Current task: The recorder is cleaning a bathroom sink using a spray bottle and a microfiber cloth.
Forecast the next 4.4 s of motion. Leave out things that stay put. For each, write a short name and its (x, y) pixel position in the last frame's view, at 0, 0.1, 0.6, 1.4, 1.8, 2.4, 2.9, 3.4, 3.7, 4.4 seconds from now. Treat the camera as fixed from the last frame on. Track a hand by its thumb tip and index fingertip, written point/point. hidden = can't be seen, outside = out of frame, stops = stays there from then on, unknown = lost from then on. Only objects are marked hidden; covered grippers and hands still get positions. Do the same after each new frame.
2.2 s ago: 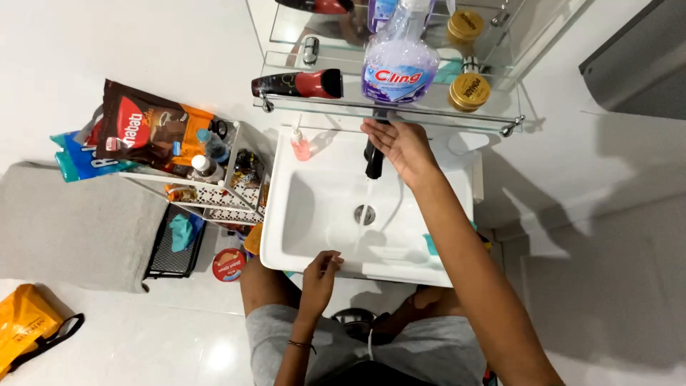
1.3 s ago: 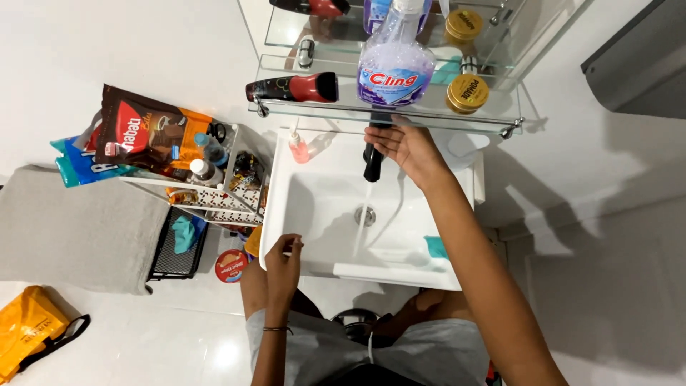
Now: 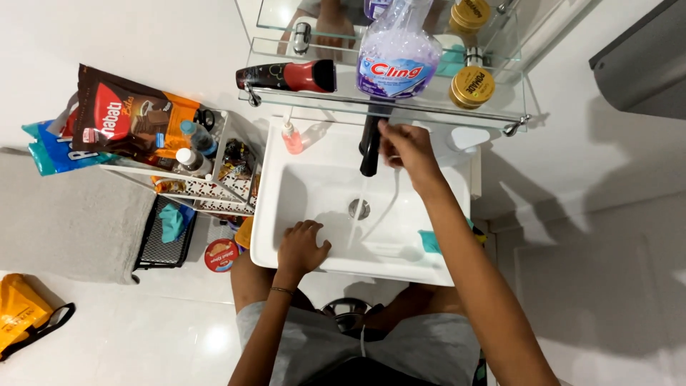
teal microfiber cloth: (431, 241) (431, 241) (456, 233) (416, 252) (308, 252) (315, 251) (408, 253) (369, 265) (446, 231) (446, 254)
left hand: (325, 242)/(319, 227) (326, 242)/(319, 227) (287, 219)/(280, 204) (283, 209)/(276, 185) stops
right hand: (383, 124)/(386, 145) (381, 136)/(392, 160) (425, 251)/(427, 238) (414, 268)/(410, 256) (324, 266)/(313, 253) (322, 263)/(313, 253) (414, 267)/(407, 255) (392, 280)/(371, 266) (456, 249)/(450, 236) (419, 250)/(419, 227)

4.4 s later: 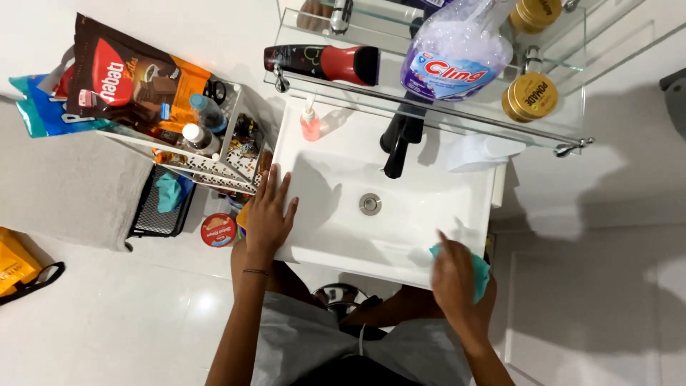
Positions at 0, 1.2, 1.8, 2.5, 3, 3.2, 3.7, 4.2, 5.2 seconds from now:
teal microfiber cloth: (472, 268) (444, 255) (336, 243) (306, 233) (438, 256) (392, 247) (307, 229) (330, 229) (363, 241)
left hand: (295, 198)/(287, 172) (297, 199)/(290, 172) (297, 200)/(291, 174) (285, 201)/(292, 174) (286, 203)/(293, 174) (282, 203)/(284, 172) (280, 203)/(285, 173) (281, 202)/(286, 173) (286, 204)/(290, 173)
right hand: (437, 257)/(441, 233) (444, 249)/(457, 232) (328, 253)/(329, 235) (311, 244)/(308, 238) (443, 267)/(447, 273) (399, 257)/(397, 254) (313, 245)/(311, 240) (338, 245)/(331, 239) (370, 262)/(361, 252)

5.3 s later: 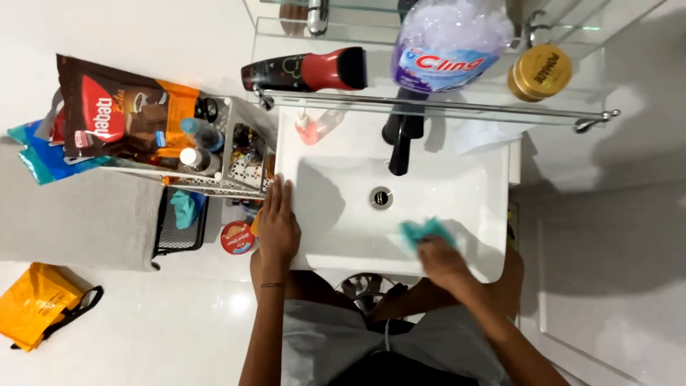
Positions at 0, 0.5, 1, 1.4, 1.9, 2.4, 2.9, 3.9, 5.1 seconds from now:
teal microfiber cloth: (424, 233) (315, 229) (420, 230) (321, 232) (352, 230) (384, 222) (369, 218) (379, 228) (415, 245)
left hand: (286, 211)/(286, 181) (284, 211)/(286, 180) (285, 209)/(286, 180) (284, 209)/(287, 180) (284, 210)/(286, 180) (285, 209)/(285, 179) (284, 210)/(284, 179) (285, 209)/(285, 178) (463, 99)/(394, 3)
right hand: (419, 252)/(423, 262) (314, 245)/(317, 249) (423, 244)/(422, 248) (332, 249)/(328, 249) (357, 240)/(361, 242) (391, 235)/(393, 197) (375, 228)/(378, 196) (373, 244)/(372, 246) (417, 254)/(415, 247)

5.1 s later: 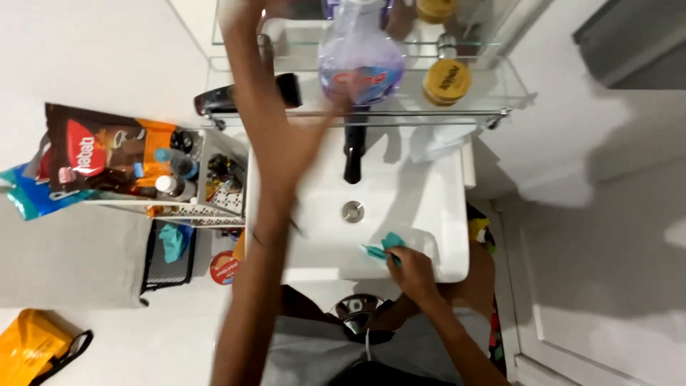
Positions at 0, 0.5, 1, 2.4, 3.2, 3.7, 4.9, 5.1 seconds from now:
teal microfiber cloth: (386, 249) (386, 247) (392, 241) (401, 239) (455, 211) (527, 267) (331, 227) (273, 181)
purple Cling spray bottle: (361, 62) (361, 63) (234, 128) (260, 312) (378, 303) (390, 296) (266, 333) (277, 340)
left hand: (357, 98)/(288, 31) (403, 13)/(414, 4) (247, 242)/(264, 216) (267, 250)/(272, 265) (413, 257)/(405, 274) (420, 236)/(413, 258) (252, 269)/(262, 277) (259, 290)/(271, 295)
right hand: (388, 256)/(387, 251) (386, 253)/(389, 250) (393, 249)/(395, 246) (408, 246)/(406, 244) (471, 220)/(470, 212) (548, 268)/(540, 264) (344, 210)/(327, 209) (277, 205)/(271, 189)

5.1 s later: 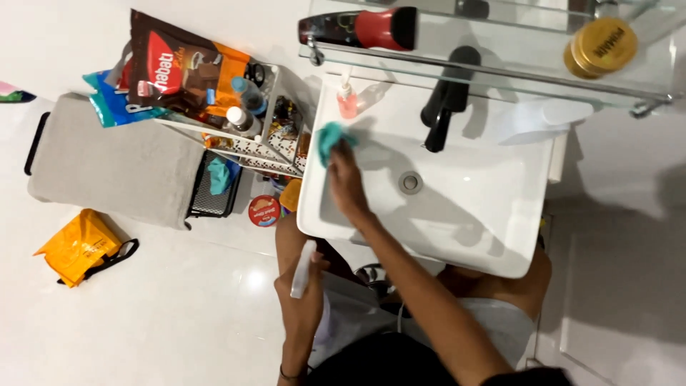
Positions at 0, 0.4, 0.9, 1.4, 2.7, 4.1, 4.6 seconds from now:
teal microfiber cloth: (333, 140) (350, 198) (374, 221) (347, 195) (440, 227) (453, 235) (430, 221)
purple Cling spray bottle: (315, 302) (313, 297) (316, 300) (327, 302) (331, 304) (337, 307) (355, 310)
left hand: (314, 253)/(322, 259) (314, 255)/(325, 262) (319, 256)/(328, 264) (329, 258)/(337, 265) (333, 262)/(341, 268) (341, 266)/(345, 271) (360, 270)/(364, 275)
right hand: (333, 166)/(330, 148) (317, 209)/(323, 193) (364, 243)/(368, 234) (331, 225)/(334, 210) (442, 235)/(453, 237) (448, 250)/(447, 239) (429, 229)/(427, 221)

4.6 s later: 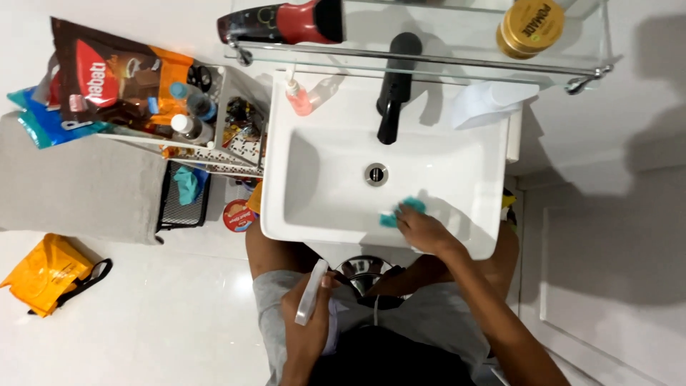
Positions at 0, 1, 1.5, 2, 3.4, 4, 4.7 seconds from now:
teal microfiber cloth: (403, 212) (472, 175) (333, 219) (370, 213) (409, 203) (390, 223) (340, 200)
purple Cling spray bottle: (325, 316) (367, 300) (351, 300) (339, 302) (329, 301) stops
left hand: (326, 274)/(333, 279) (387, 280)/(387, 284) (370, 279)/(371, 281) (355, 280)/(357, 281) (343, 274)/(350, 280) (347, 271)/(350, 285) (342, 276)/(344, 290)
right hand: (402, 220)/(401, 212) (471, 197)/(483, 171) (328, 246)/(336, 220) (374, 229)/(372, 227) (406, 222)/(406, 203) (402, 229)/(404, 221) (339, 215)/(339, 195)

